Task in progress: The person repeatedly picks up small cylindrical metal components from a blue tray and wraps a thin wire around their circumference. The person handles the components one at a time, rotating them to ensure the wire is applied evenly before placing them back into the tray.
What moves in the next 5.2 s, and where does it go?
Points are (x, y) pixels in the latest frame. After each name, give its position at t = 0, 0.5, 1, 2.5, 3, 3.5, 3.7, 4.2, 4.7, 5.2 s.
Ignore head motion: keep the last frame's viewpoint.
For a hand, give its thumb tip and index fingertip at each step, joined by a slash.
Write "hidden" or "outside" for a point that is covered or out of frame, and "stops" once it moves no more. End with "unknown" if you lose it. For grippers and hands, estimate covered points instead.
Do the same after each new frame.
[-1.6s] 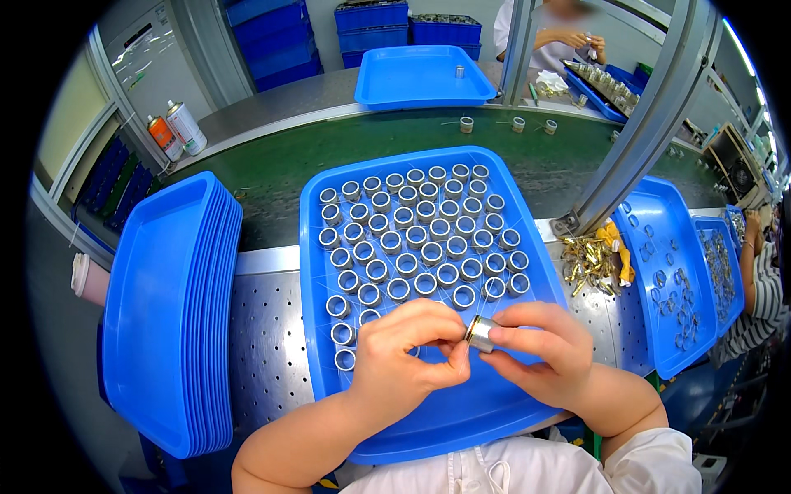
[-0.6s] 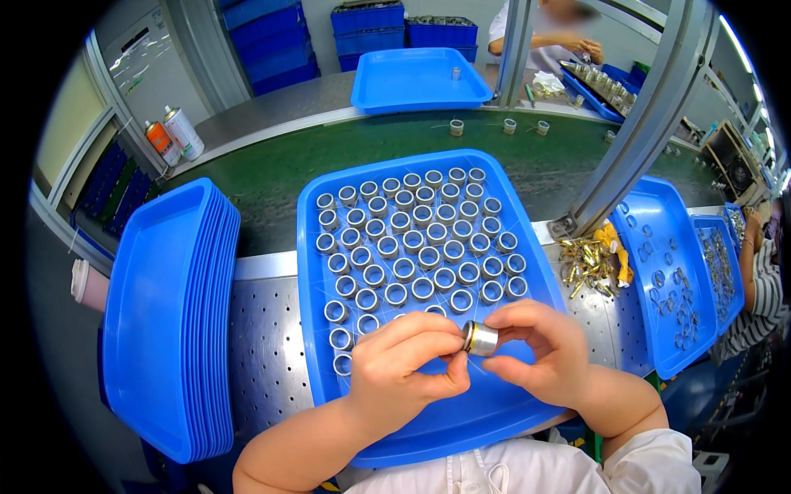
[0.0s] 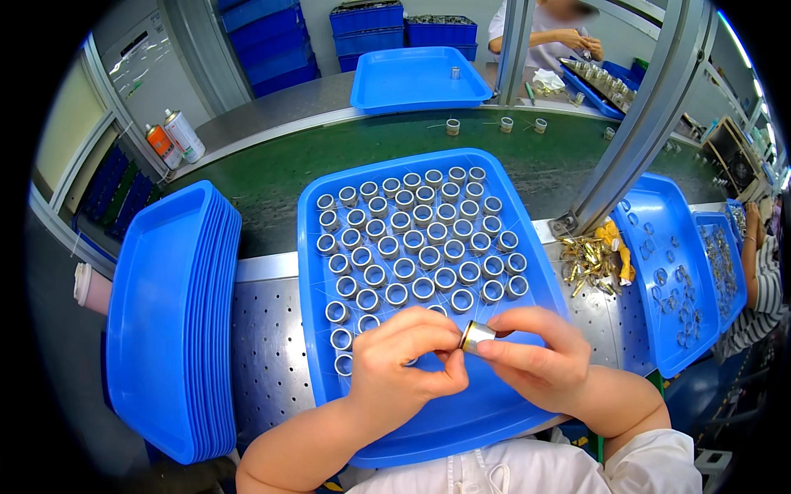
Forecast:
right hand: (486, 359)/(484, 339) (486, 355)/(483, 335) (482, 358)/(485, 332) (482, 357)/(488, 328) (479, 363)/(487, 324) (483, 354)/(479, 340) (483, 362)/(477, 346) (482, 359)/(491, 326) (480, 362)/(487, 336) (486, 356)/(494, 328)

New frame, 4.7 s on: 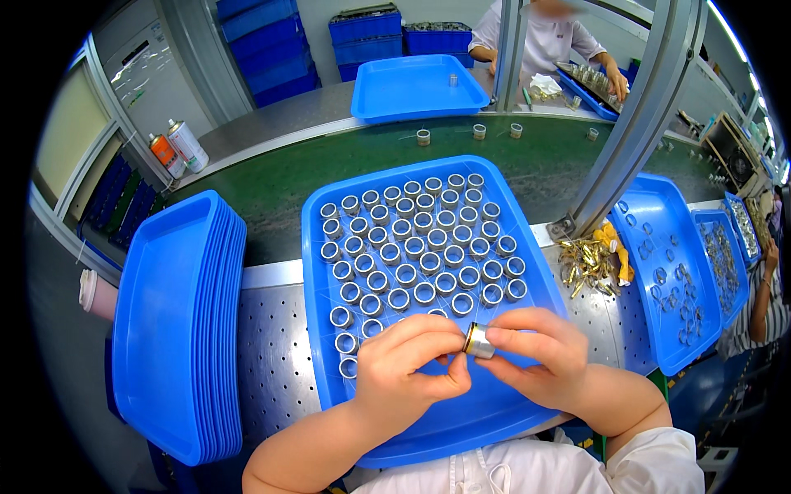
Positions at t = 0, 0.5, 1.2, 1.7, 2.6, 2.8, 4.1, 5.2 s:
metal cylinder with yellow band and thin wire: (480, 341) (479, 343) (486, 342) (481, 368) (495, 338) (488, 342) (481, 343) (481, 342)
left hand: (459, 354)/(460, 343) (451, 359)/(454, 345) (474, 373)/(467, 316) (491, 377)/(460, 349) (467, 360)/(462, 327) (462, 356)/(464, 339) (456, 355)/(454, 344) (456, 362)/(459, 348)
right hand: (481, 362)/(486, 336) (486, 356)/(493, 327) (492, 369)/(495, 329) (494, 392)/(483, 342) (494, 368)/(504, 318) (491, 363)/(498, 330) (488, 358)/(483, 334) (497, 376)/(484, 361)

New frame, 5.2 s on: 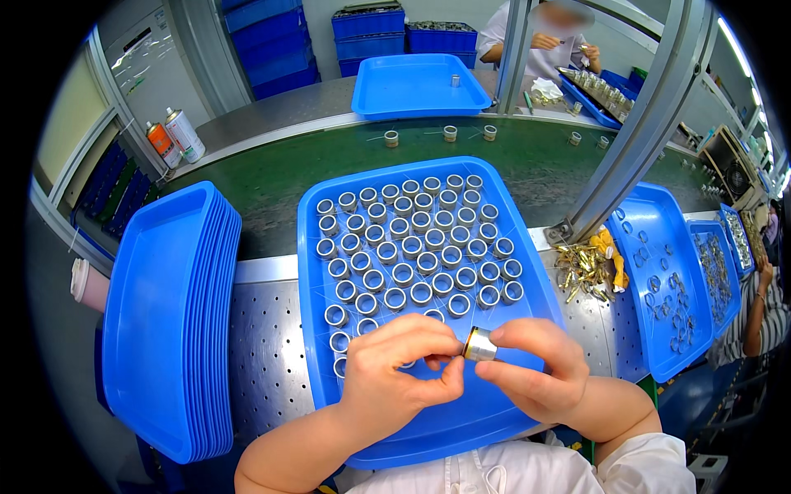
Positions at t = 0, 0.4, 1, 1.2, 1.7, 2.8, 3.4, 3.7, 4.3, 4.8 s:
right hand: (494, 379)/(482, 363) (484, 367)/(486, 347) (487, 361)/(482, 350) (491, 363)/(481, 353) (480, 370)/(484, 350) (487, 365)/(486, 348) (486, 364)/(485, 334) (484, 370)/(486, 343) (488, 360)/(483, 346) (491, 369)/(488, 339)

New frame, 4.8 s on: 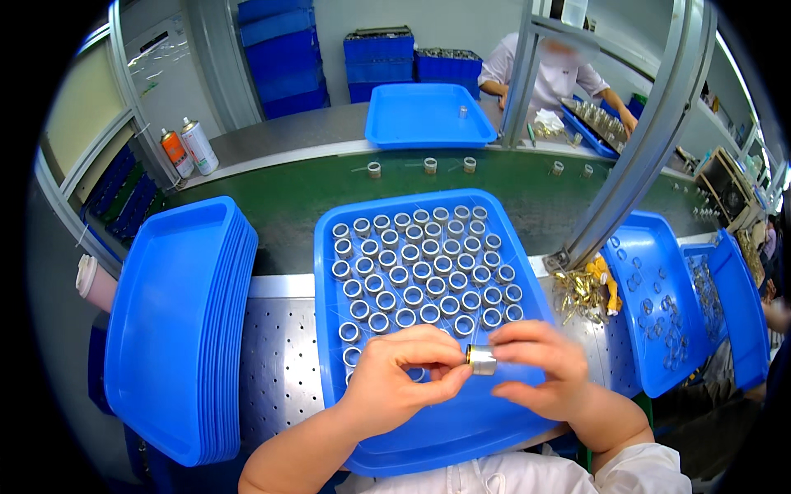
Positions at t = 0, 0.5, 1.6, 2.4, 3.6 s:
metal cylinder with yellow band and thin wire: (481, 359) (415, 329) (380, 310) (377, 304) (398, 319)
small metal cylinder with wire lead: (374, 169) (374, 169) (402, 161) (430, 362) (426, 365)
left hand: (463, 376)/(465, 364) (406, 348)/(402, 339) (374, 328)/(366, 321) (372, 322)/(367, 318) (392, 336)/(385, 330)
right hand: (494, 382)/(493, 353) (388, 180)/(385, 171) (414, 170)/(411, 164) (449, 377)/(441, 362) (459, 169)/(456, 160)

